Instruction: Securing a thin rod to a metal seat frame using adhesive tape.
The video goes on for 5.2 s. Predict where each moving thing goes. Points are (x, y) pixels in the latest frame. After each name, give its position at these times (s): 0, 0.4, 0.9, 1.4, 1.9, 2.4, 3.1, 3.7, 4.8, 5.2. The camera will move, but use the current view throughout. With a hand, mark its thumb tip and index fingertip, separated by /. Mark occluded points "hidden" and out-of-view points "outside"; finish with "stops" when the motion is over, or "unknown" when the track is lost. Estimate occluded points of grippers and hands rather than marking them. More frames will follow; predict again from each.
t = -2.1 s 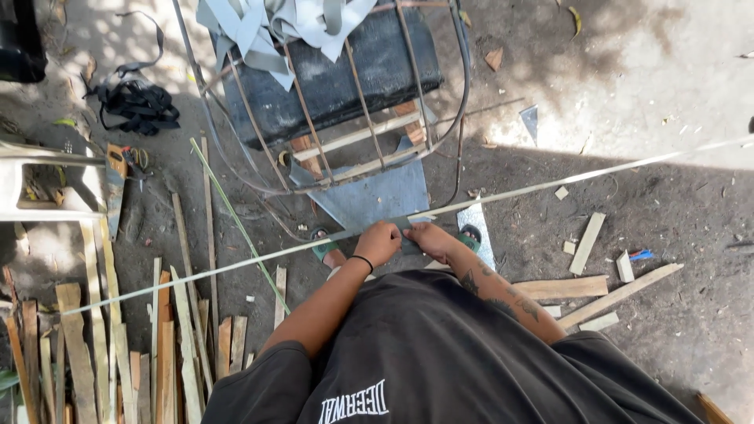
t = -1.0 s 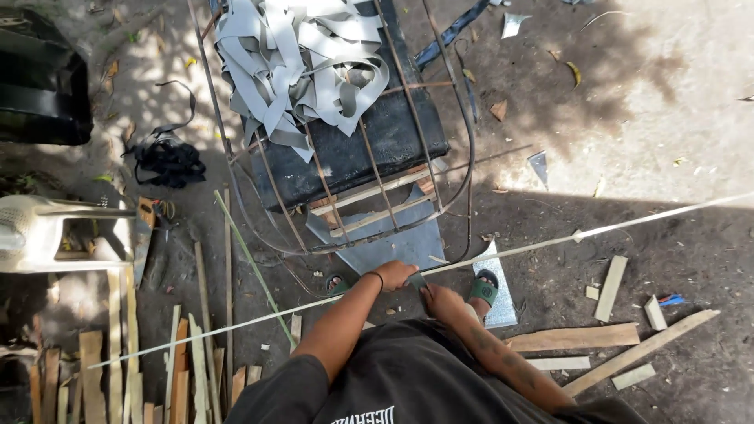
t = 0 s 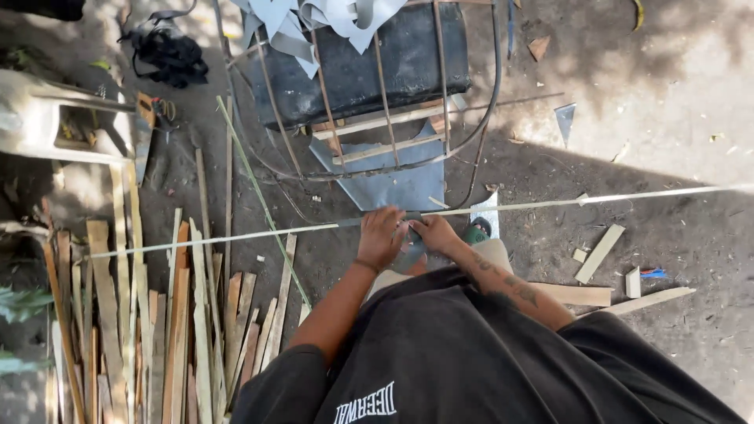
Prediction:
long thin bamboo rod: (410, 217) (422, 214) (426, 212) (428, 215) (429, 216) (419, 217) (427, 214) (429, 213) stops
grey tape strip: (408, 226) (420, 247) (421, 204) (415, 212) (428, 224) (422, 233) (423, 234) (418, 202) (430, 237) (426, 205)
left hand: (412, 230)/(406, 220) (419, 205)/(403, 226) (419, 209)/(414, 215) (421, 213)/(411, 209) (424, 218)/(426, 220) (441, 271)/(436, 270) (426, 203)/(413, 218) (427, 210)/(417, 216) (429, 205)/(411, 228) (432, 206)/(415, 222)
right hand: (413, 223)/(416, 230) (421, 227)/(424, 233) (421, 205)/(403, 229) (417, 222)/(414, 236) (432, 203)/(411, 218) (417, 211)/(411, 226) (426, 230)/(425, 236) (432, 204)/(407, 227) (433, 225)/(438, 236) (428, 222)/(420, 239)

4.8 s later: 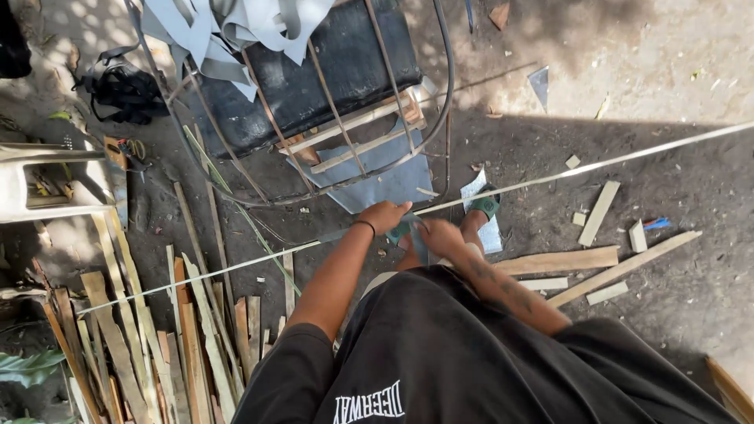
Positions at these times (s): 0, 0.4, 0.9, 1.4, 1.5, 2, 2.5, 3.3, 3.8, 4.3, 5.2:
grey tape strip: (416, 236) (405, 205) (415, 233) (420, 233) (421, 236) (408, 200) (419, 221) (411, 200) (418, 212) (407, 208) (425, 212)
left hand: (408, 203)/(395, 231) (411, 205)/(397, 224) (408, 212)/(404, 215) (413, 213)/(407, 219) (413, 213)/(406, 220) (414, 203)/(397, 222) (403, 220)/(409, 208) (415, 198)/(402, 221) (410, 216)/(423, 200) (420, 198)/(410, 221) (416, 214)/(432, 192)
right hand: (417, 223)/(424, 232) (410, 222)/(406, 241) (411, 220)/(412, 232) (416, 236)/(425, 244) (421, 237)/(429, 249) (411, 237)/(408, 247) (413, 216)/(412, 234) (416, 222)/(417, 222) (418, 209)/(424, 227) (409, 213)/(414, 199) (427, 211)/(429, 231)

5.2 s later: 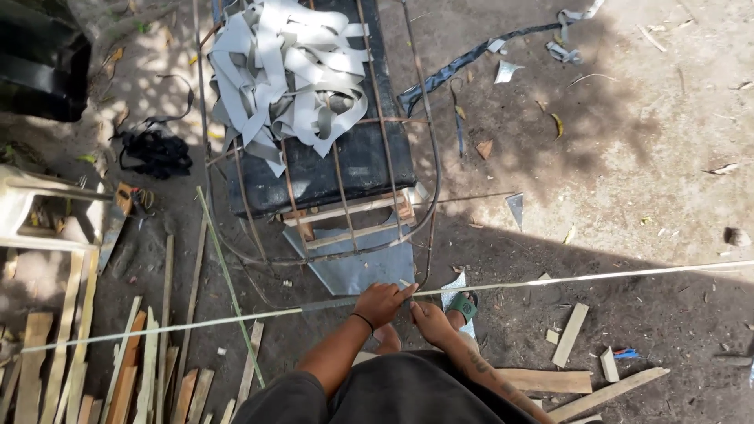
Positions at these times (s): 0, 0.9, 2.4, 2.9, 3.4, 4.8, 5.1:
long thin bamboo rod: (410, 294) (402, 293) (398, 293) (399, 301) (392, 299) (407, 298) (401, 299)
grey tape strip: (409, 299) (342, 299) (332, 303) (339, 309) (333, 308) stops
grey tape strip: hidden hidden hidden (654, 270) (408, 365) (412, 311) (412, 325)
left hand: (401, 300)/(418, 282) (409, 285)/(406, 293) (408, 297)/(413, 285) (407, 300)/(408, 291) (404, 302)/(403, 292) (402, 301)/(403, 293) (399, 302)/(397, 300)

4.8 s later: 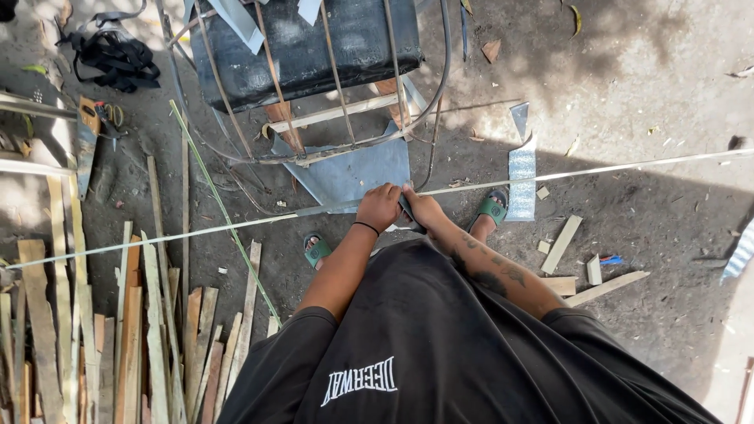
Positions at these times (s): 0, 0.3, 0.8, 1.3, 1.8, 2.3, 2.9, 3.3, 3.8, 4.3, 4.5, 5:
long thin bamboo rod: (403, 197) (397, 199) (398, 194) (401, 192) (397, 190) (402, 188) (404, 187) (404, 192) (407, 183) (390, 188) (390, 186) (398, 189)
grey tape strip: (330, 208) (327, 209) (322, 202) (324, 203) (345, 198) (345, 198) (327, 199) (318, 200) (332, 196) (339, 196) (340, 194) (326, 201)
grey tape strip: (409, 210) (408, 224) (396, 180) (394, 168) (430, 197) (443, 261) (423, 237) (406, 208) (408, 164) (452, 214) (467, 210) (461, 240)
left hand: (398, 201)/(399, 193) (396, 202)/(393, 200) (400, 189)/(389, 199) (403, 184)/(390, 198) (446, 227)/(426, 228) (446, 328)/(473, 304) (404, 174)/(391, 199) (413, 175)/(399, 203) (418, 174)/(404, 188) (484, 277)/(474, 269) (485, 286)/(486, 285) (410, 174)/(393, 192)
right hand: (405, 188)/(404, 211) (409, 211)/(412, 226) (394, 186)/(397, 182) (402, 200)/(398, 204) (408, 180)/(396, 199) (398, 196)/(396, 204) (408, 202)/(418, 212) (403, 187)/(403, 185) (425, 167)/(400, 195) (404, 179)/(400, 194) (402, 185)/(402, 196) (416, 208)/(426, 225)

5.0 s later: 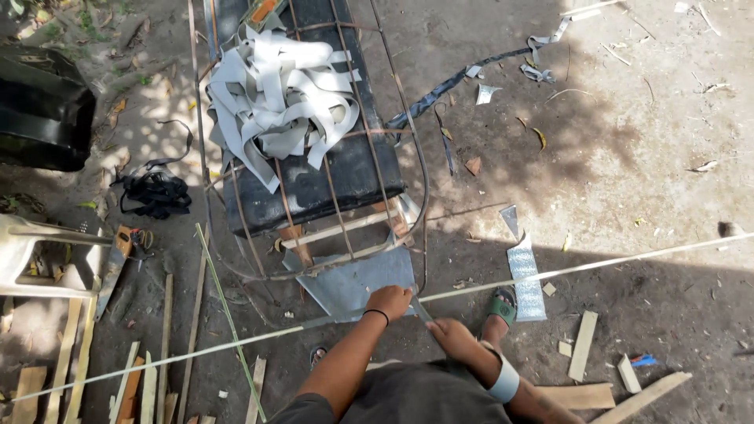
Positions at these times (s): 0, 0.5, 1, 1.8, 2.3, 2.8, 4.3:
grey tape strip: (336, 319) (329, 313) (341, 307) (333, 311) (328, 315) (331, 307) (321, 313)
grey tape strip: (471, 353) (433, 311) (416, 290) (468, 345) (427, 301) (406, 272) (436, 294)
left hand: (413, 288)/(398, 307) (417, 282)/(398, 300) (439, 301)/(413, 308) (413, 282)/(402, 301) stops
right hand: (423, 321)/(435, 338) (408, 309)/(417, 297) (417, 269)/(404, 293) (417, 310)/(423, 324) (408, 310)/(411, 313) (419, 265)/(402, 294) (407, 297)/(405, 292)

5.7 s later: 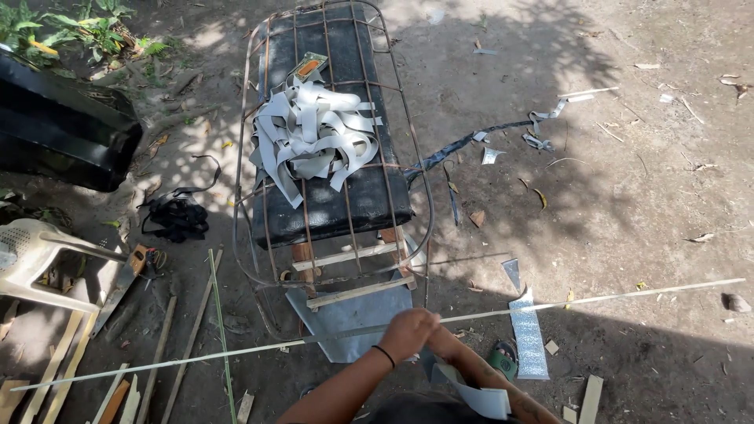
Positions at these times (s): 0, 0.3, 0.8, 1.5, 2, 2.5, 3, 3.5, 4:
grey tape strip: (348, 334) (340, 334) (324, 339) (331, 341) (337, 338) (339, 339) (341, 337) stops
grey tape strip: (471, 395) (419, 360) (406, 341) (404, 314) (410, 327) (400, 312) (407, 315) (408, 317) (404, 311)
left hand: (436, 319)/(434, 337) (419, 312)/(406, 333) (421, 324)/(411, 352) (409, 313)/(398, 337) (409, 316)/(407, 337) (415, 322)/(408, 341) (425, 325)/(411, 335) (428, 323)/(415, 338) (422, 322)/(415, 329)
right hand: (413, 328)/(412, 343) (418, 329)/(425, 347) (411, 333)/(406, 329) (423, 342)/(412, 331) (415, 335)/(412, 308) (432, 330)/(427, 316) (431, 326)/(435, 316) (426, 322)/(437, 317) (419, 328)/(418, 329)

